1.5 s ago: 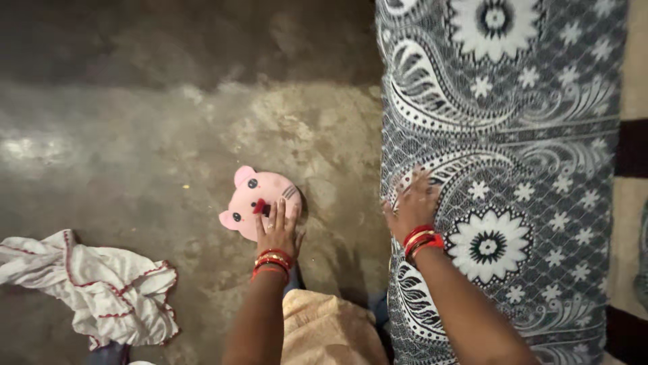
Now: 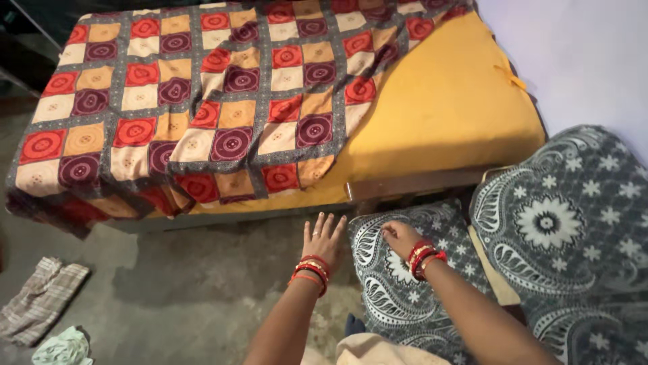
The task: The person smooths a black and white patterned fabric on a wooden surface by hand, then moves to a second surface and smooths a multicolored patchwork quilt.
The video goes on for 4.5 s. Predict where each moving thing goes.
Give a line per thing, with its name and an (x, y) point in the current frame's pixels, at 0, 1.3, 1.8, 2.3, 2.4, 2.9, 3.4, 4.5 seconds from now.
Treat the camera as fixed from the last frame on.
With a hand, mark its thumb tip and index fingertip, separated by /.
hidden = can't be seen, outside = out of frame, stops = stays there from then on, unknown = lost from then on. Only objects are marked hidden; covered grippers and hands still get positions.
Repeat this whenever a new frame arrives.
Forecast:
multicolored patchwork quilt: (215, 101) (215, 101) (215, 101) (215, 101) (215, 101) (215, 101) (215, 101) (256, 101)
left hand: (345, 249)/(344, 216) (348, 185)/(350, 160) (338, 190)/(343, 164) (333, 195)/(337, 171) (337, 197)/(342, 173) (333, 187)/(334, 162) (335, 172)/(333, 150) (357, 155)/(347, 144)
right hand: (383, 232)/(382, 228) (380, 194)/(378, 192) (370, 203)/(367, 201) (388, 216)/(388, 213) (396, 221)/(395, 219) (390, 198)/(389, 196) (387, 172)/(383, 173) (365, 150)/(365, 152)

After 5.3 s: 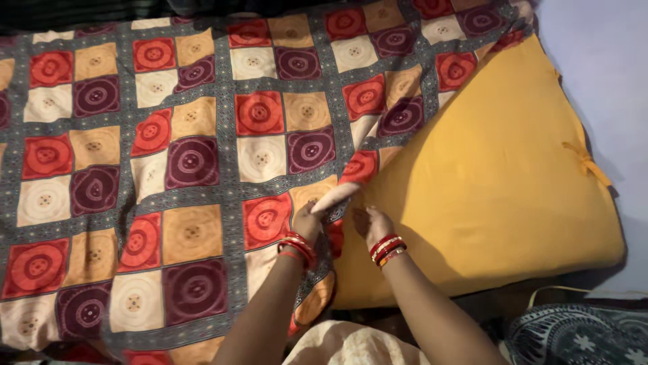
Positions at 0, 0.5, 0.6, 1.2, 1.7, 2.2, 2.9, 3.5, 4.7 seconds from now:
multicolored patchwork quilt: (182, 193) (202, 192) (203, 193) (238, 183) (262, 164) (252, 164) (340, 143) (352, 163) (342, 157)
left hand: (325, 205)/(328, 202) (347, 227)/(349, 235) (353, 237)/(355, 238) (373, 275)/(361, 252) (440, 247)/(443, 222) (426, 256)/(438, 248) (456, 273)/(449, 264) (452, 258)/(444, 212) (428, 253)/(416, 215)
right hand: (367, 208)/(360, 206) (367, 205)/(357, 209) (385, 209)/(376, 210) (530, 242)/(528, 250) (464, 233)/(456, 225) (490, 189)/(472, 176) outside (554, 215)/(540, 212) (591, 247)/(587, 240)

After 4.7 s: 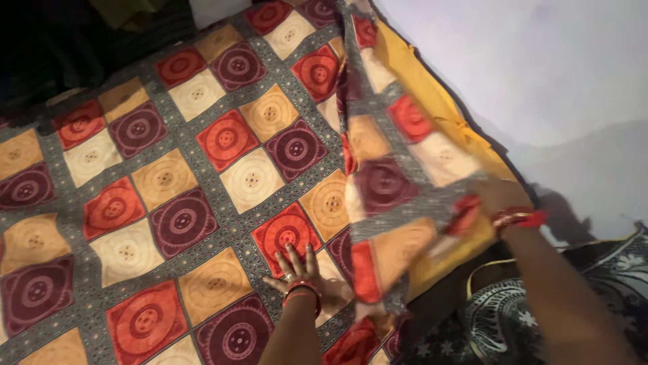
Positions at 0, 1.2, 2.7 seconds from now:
left hand: (334, 284)/(308, 246) (324, 286)/(301, 245) (259, 319)/(231, 293)
right hand: (483, 193)/(478, 186) (436, 205)/(442, 193) (342, 264)/(343, 234)

